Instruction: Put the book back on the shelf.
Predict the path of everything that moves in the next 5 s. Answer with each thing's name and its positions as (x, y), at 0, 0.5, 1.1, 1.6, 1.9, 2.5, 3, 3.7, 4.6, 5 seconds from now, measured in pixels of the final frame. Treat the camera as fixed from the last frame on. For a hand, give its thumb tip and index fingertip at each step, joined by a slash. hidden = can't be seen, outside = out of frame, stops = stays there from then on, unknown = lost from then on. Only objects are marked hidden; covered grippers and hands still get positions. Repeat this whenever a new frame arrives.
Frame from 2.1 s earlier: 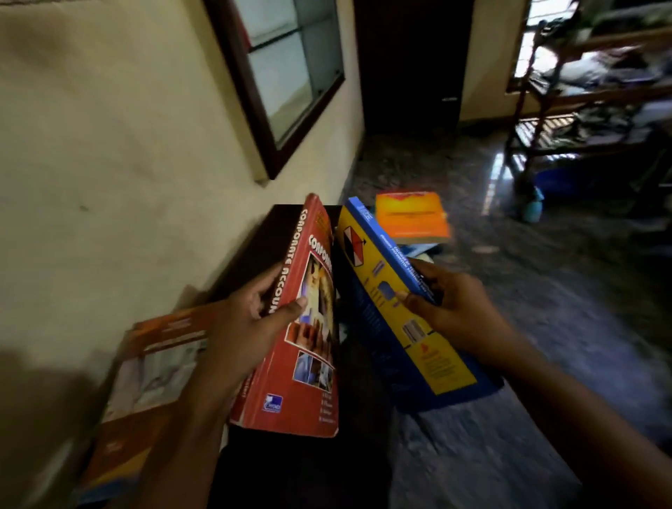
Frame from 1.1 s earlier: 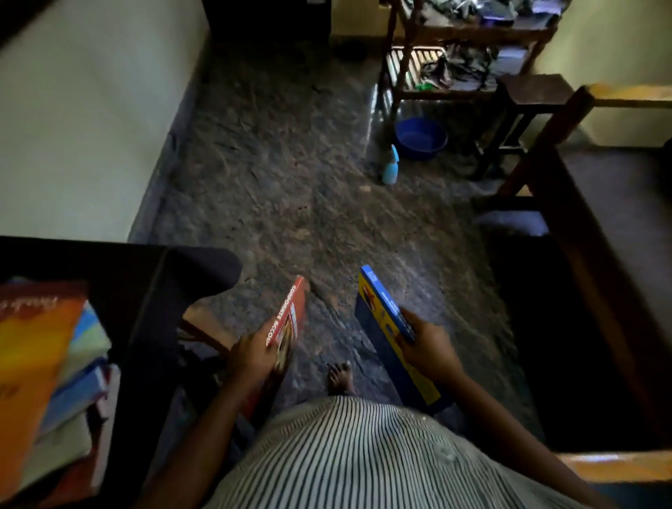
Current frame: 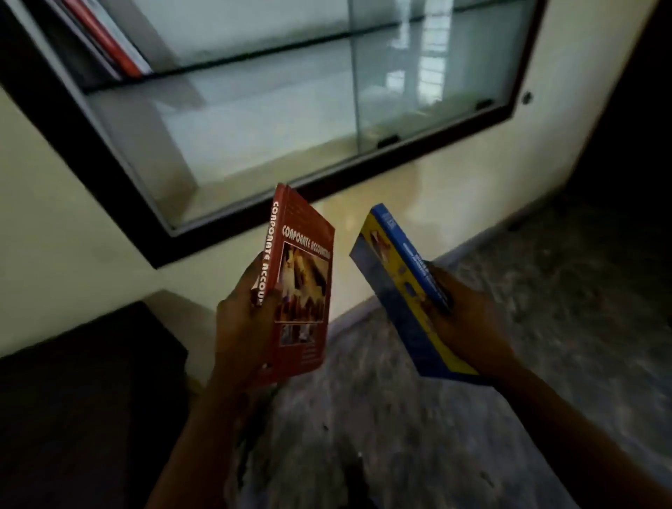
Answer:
red Corporate Accounting book: (296, 285) (185, 24) outside outside outside outside outside outside hidden hidden
blue and yellow mathematics book: (407, 299) (248, 42) outside outside outside outside outside outside hidden hidden
left hand: (278, 269)/(267, 245) (172, 29)/outside outside outside outside (135, 22)/outside (134, 20)/outside (146, 60)/(116, 36) outside outside
right hand: (416, 285)/(418, 244) (257, 48)/(256, 7) outside outside outside outside (113, 4)/outside (133, 37)/(129, 15) (138, 499)/outside outside

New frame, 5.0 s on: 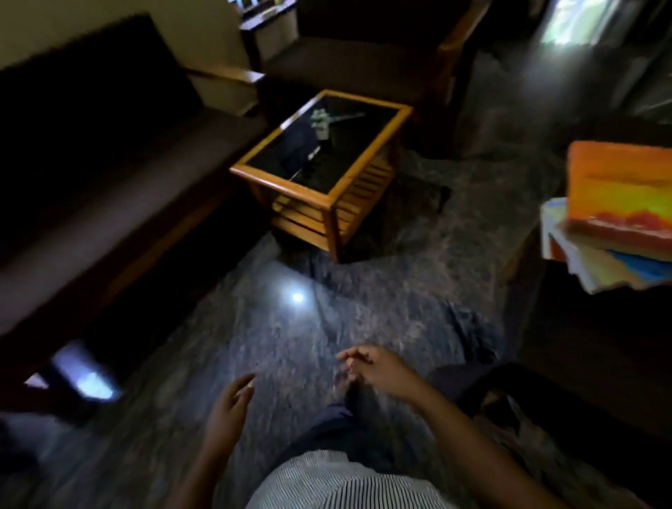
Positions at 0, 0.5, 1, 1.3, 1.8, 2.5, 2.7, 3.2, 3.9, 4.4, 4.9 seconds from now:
brown Applied Costing book: outside outside outside outside outside outside outside outside outside (463, 103) (363, 177)
green and black System Software book: hidden hidden hidden hidden hidden outside outside outside outside (542, 58) (435, 153)
left hand: (253, 387)/(258, 378) (325, 224)/(329, 226) (456, 135)/(458, 138) (556, 89)/(563, 91) outside outside outside outside outside (542, 55)/(549, 56) (439, 155)/(438, 156)
right hand: (350, 362)/(339, 361) (423, 274)/(422, 282) (505, 163)/(501, 166) (587, 86)/(585, 85) outside outside outside outside outside (484, 55)/(478, 57) (368, 153)/(360, 164)

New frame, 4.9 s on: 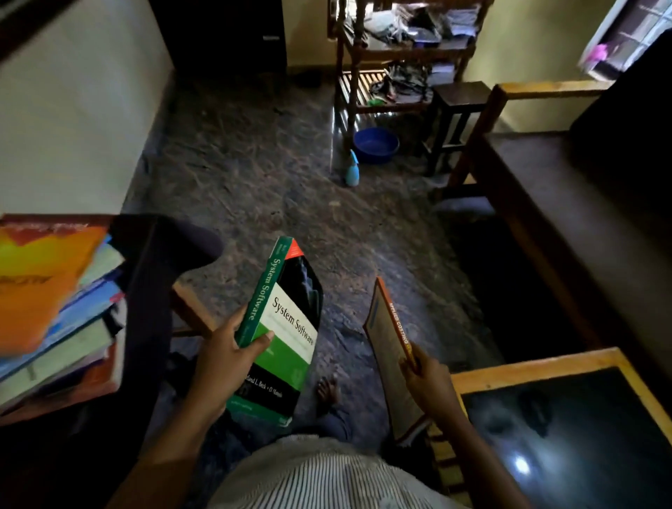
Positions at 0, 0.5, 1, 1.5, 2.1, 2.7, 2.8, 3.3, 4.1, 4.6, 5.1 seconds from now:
brown Applied Costing book: (396, 362) (321, 175) (158, 29) outside outside outside outside outside outside outside hidden
green and black System Software book: (279, 331) (243, 212) (110, 59) outside outside outside outside outside outside outside hidden
left hand: (273, 334)/(266, 307) (242, 211)/(224, 205) (104, 65)/(75, 57) outside outside outside outside outside outside outside (232, 151)/(222, 145)
right hand: (403, 361)/(401, 345) (327, 174)/(322, 166) (172, 32)/(159, 20) outside outside outside outside outside outside outside (153, 110)/(159, 109)

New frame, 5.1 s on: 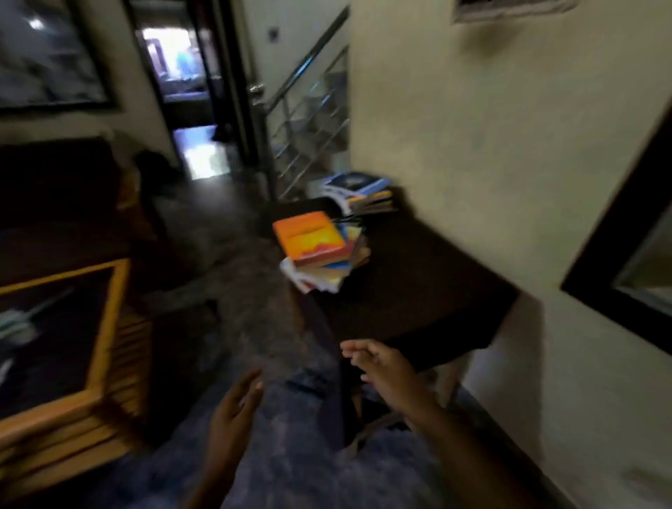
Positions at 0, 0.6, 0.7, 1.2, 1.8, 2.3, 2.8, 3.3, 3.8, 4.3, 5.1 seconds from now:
blue and black Engineering Chemistry book: (355, 184) (355, 184) (355, 184) (355, 184) (355, 184) (357, 187) (349, 187) (349, 192) (346, 194) (343, 184) (205, 206)
blue and purple book with orange spine: (365, 197) (365, 197) (365, 197) (365, 197) (365, 197) (365, 197) (365, 197) (361, 190) (349, 189) (337, 192) (242, 192)
left hand: (253, 401)/(258, 384) (80, 425)/(87, 419) (98, 371)/(104, 367) (130, 319)/(135, 320) (262, 192)/(268, 195) (321, 176)/(326, 177) (340, 175)/(345, 176) (363, 175)/(370, 178) (353, 173)/(354, 177) (340, 174)/(349, 176) (223, 156)/(229, 164)
right hand: (342, 363)/(328, 359) (226, 408)/(228, 414) (232, 373)/(234, 376) (214, 291)/(214, 294) (272, 195)/(274, 190) (328, 180)/(342, 181) (330, 175)/(341, 178) (324, 182)/(336, 183) (329, 182)/(347, 178) (327, 175)/(342, 165) (196, 183)/(200, 190)

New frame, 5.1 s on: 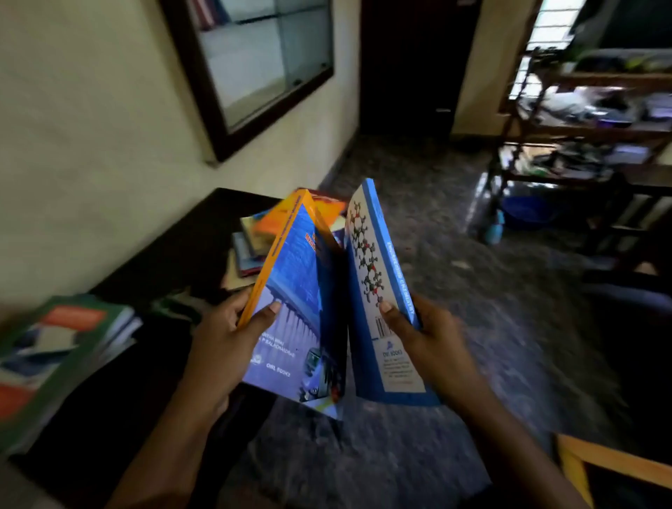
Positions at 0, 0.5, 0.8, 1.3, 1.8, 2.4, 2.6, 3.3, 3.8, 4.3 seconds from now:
blue and black Engineering Chemistry book: (383, 299) (554, 314) (541, 237) (451, 148) (363, 55) outside outside outside outside outside
blue and purple book with orange spine: (299, 304) (470, 261) (447, 239) (395, 180) (349, 40) outside outside outside outside outside
left hand: (282, 305)/(287, 294) (463, 249)/(456, 246) (438, 235)/(433, 231) (383, 181)/(373, 181) (340, 54)/(324, 56) outside outside outside (240, 14)/outside (241, 16)/outside
right hand: (382, 307)/(379, 304) (547, 321)/(548, 326) (539, 254)/(540, 259) (446, 154)/(443, 153) (364, 59)/(358, 53) outside outside outside outside outside

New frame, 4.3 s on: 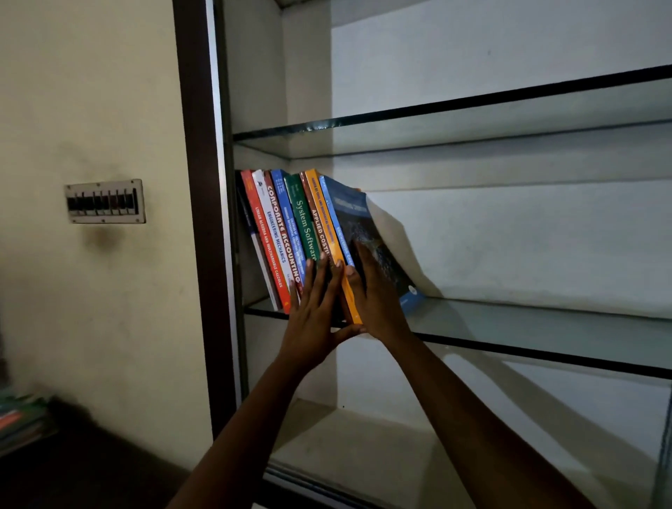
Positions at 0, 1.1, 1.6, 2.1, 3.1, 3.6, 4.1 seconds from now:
green Business Communication book: (16, 417) (16, 417) (16, 417) (16, 417) (16, 417) outside outside

